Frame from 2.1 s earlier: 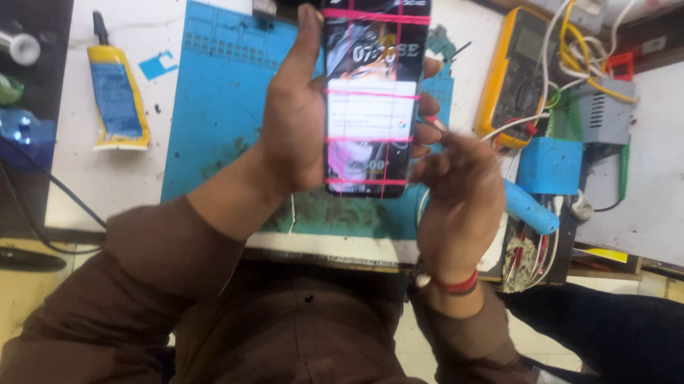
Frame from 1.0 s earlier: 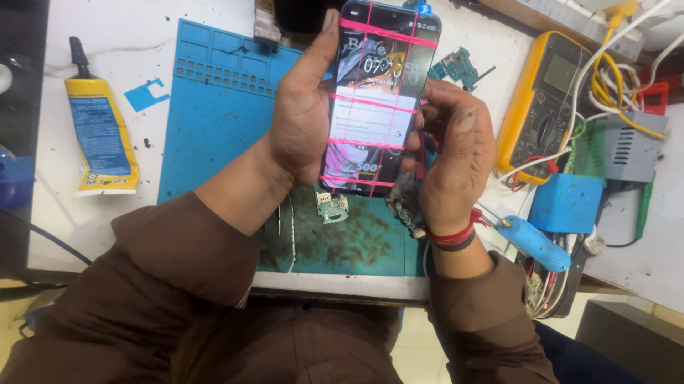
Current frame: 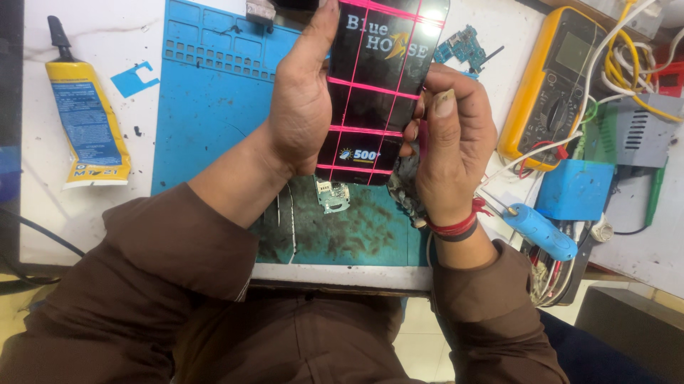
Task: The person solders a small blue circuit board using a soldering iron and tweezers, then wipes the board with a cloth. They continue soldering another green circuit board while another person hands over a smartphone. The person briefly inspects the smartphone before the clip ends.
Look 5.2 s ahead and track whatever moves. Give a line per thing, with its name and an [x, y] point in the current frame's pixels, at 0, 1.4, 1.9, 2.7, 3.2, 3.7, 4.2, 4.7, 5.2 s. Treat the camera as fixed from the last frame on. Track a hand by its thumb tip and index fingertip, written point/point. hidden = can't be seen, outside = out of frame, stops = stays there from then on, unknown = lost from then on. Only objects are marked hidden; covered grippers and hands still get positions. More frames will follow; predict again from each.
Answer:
left hand: outside/[435, 73] outside/[410, 61] outside/[409, 56] outside/[409, 55] outside/[408, 65] outside/[407, 62] outside/[402, 51] outside/[400, 50] outside/[401, 43]
right hand: [446, 79]/[422, 69] [443, 98]/[420, 86] [440, 91]/[417, 81] [439, 98]/[417, 86] [440, 97]/[418, 85] [439, 100]/[417, 88] [403, 120]/[442, 70] [373, 129]/[418, 68] [368, 132]/[418, 71]

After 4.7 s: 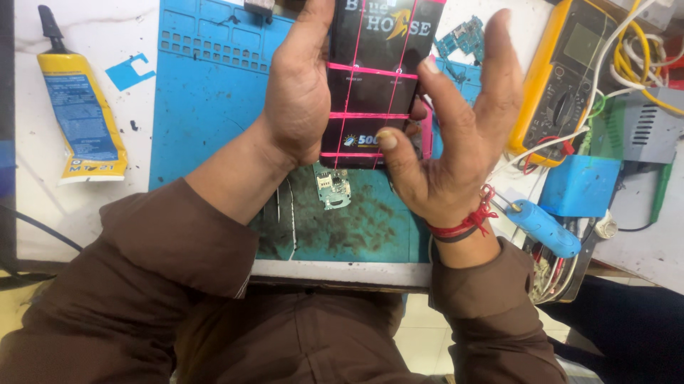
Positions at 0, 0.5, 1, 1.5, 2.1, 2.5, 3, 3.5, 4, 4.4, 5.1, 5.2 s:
smartphone with pink rubber bands: [379, 68] [379, 69] [380, 70] [364, 54] [330, 28] [343, 37] [351, 45] [353, 47] [357, 48] [378, 74] [335, 40] [336, 41]
left hand: outside/[407, 42] outside/[408, 34] outside/[390, 19] outside/[380, 7] outside/[350, 16] outside/[373, 19] outside/[382, 23] outside/[381, 23] outside/[389, 21] outside/[411, 39] outside/[370, 10] outside/[367, 19]
right hand: [378, 125]/[426, 61] [372, 128]/[425, 64] [368, 131]/[414, 68] [355, 138]/[379, 79] [355, 167]/[382, 121] [363, 157]/[394, 120] [366, 156]/[397, 117] [370, 155]/[401, 114] [416, 138]/[446, 105] [461, 134]/[435, 118] [378, 128]/[385, 125] [363, 138]/[376, 132]

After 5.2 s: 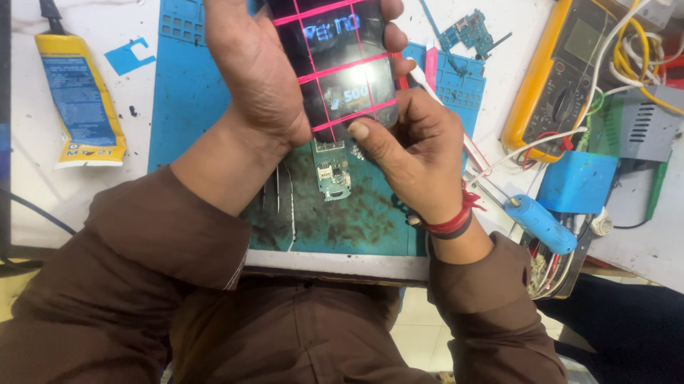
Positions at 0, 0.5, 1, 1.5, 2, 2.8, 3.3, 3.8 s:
smartphone with pink rubber bands: [329, 29] [323, 31] [337, 37] [343, 39] [337, 37] [326, 36] [333, 46] [333, 47]
blue rotary tool with metal rod: [540, 224] [540, 224] [540, 224] [540, 224] [540, 224] [540, 222] [540, 247] [588, 316]
left hand: outside/[361, 6] outside/[354, 16] outside/[369, 27] outside/[371, 19] outside/[366, 20] outside/[352, 9] outside/[357, 7] outside/[362, 2]
right hand: [356, 128]/[370, 123] [349, 135]/[367, 124] [355, 147]/[366, 135] [341, 152]/[367, 136] [350, 144]/[350, 128] [522, 200]/[555, 177] [517, 245]/[557, 234] [549, 295]/[604, 302]

